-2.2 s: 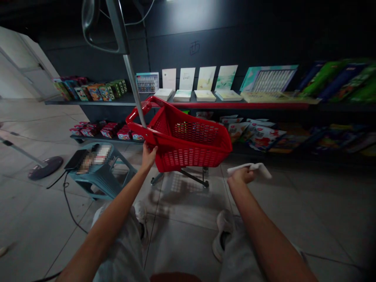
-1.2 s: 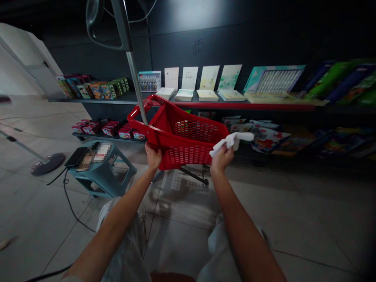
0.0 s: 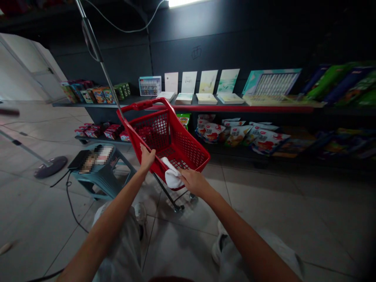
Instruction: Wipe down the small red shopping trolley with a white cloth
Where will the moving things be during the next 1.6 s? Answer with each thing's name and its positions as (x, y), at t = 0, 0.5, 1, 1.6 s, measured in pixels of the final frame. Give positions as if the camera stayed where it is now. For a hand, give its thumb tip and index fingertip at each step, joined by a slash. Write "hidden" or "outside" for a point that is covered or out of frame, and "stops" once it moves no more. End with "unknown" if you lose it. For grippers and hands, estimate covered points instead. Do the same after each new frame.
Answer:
white cloth: (173, 176) (172, 172) (207, 150) (178, 149)
right hand: (179, 175)/(176, 173) (183, 170)/(178, 169) (217, 144)/(217, 141) (187, 142)/(188, 142)

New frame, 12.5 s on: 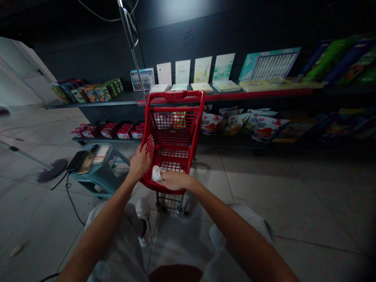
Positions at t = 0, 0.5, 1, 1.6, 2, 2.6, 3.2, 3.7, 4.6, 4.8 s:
small red shopping trolley: (172, 149) (174, 150) (180, 148) (189, 145) (192, 144) (188, 145) (188, 144) (191, 145) (185, 141) (183, 141)
white cloth: hidden (156, 171) (167, 169) (169, 167) (177, 152) (158, 167) (156, 162) (154, 168) (165, 176) (174, 168)
left hand: (149, 153)/(147, 144) (152, 151)/(154, 145) (154, 148)/(158, 146) (153, 151)/(158, 150) (162, 163)/(166, 161) (146, 148)/(150, 147) (149, 152)/(150, 147) (149, 153)/(151, 150) (143, 150)/(143, 146) (142, 149)/(141, 145)

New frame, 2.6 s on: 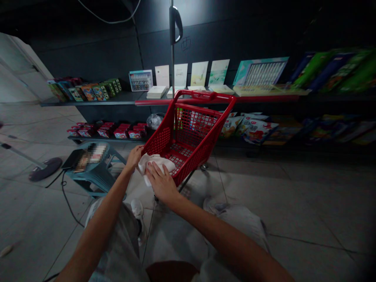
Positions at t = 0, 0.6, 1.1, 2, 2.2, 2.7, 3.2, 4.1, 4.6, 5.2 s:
small red shopping trolley: (183, 145) (183, 144) (186, 145) (181, 141) (179, 141) (176, 141) (176, 141) (175, 144) (177, 142) (178, 141)
white cloth: (154, 165) (152, 160) (150, 166) (160, 174) (169, 166) (173, 160) (173, 161) (209, 128) (195, 141) (169, 162)
left hand: (143, 147)/(146, 146) (146, 151)/(147, 146) (146, 152)/(148, 150) (140, 149)/(140, 145) (138, 148)/(138, 145) (162, 166)/(163, 170) (159, 168)/(158, 177) (146, 163)/(147, 169) (162, 159)/(157, 167) (161, 158)/(157, 167)
right hand: (152, 180)/(147, 170) (143, 178)/(143, 170) (160, 175)/(150, 172) (173, 176)/(160, 171) (178, 168)/(170, 165) (167, 167)/(167, 167) (174, 165)/(171, 162) (213, 137)/(214, 127) (191, 147)/(192, 144) (162, 166)/(161, 162)

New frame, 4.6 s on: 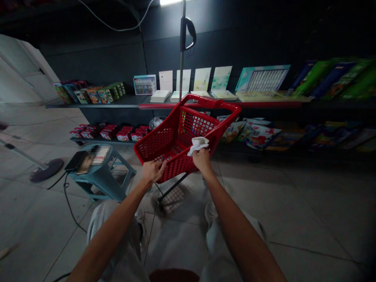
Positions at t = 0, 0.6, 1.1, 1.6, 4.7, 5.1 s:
white cloth: (199, 145) (173, 166) (215, 143) (189, 157) (171, 170) (180, 164)
right hand: (195, 150)/(195, 148) (166, 169)/(165, 165) (213, 145)/(214, 144) (182, 159)/(182, 157) (168, 171)/(167, 171) (177, 165)/(178, 163)

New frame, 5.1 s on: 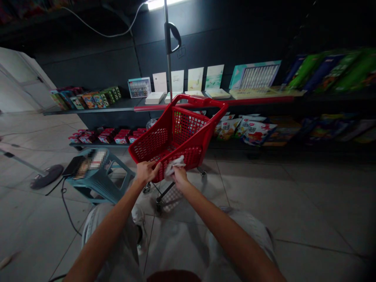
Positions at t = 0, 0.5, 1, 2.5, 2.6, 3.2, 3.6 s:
white cloth: (175, 164) (198, 159) (174, 171) (197, 133) (196, 134) (204, 129) (199, 131)
left hand: (159, 163)/(154, 171) (156, 166)/(151, 174) (155, 164)/(151, 174) (136, 160)/(136, 168) (134, 159)/(135, 166) (126, 152)/(130, 155) (135, 141)/(134, 139)
right hand: (173, 166)/(173, 163) (194, 160)/(196, 158) (174, 167)/(176, 163) (201, 137)/(198, 133) (200, 138)/(197, 134) (211, 133)/(211, 129) (207, 135)/(206, 131)

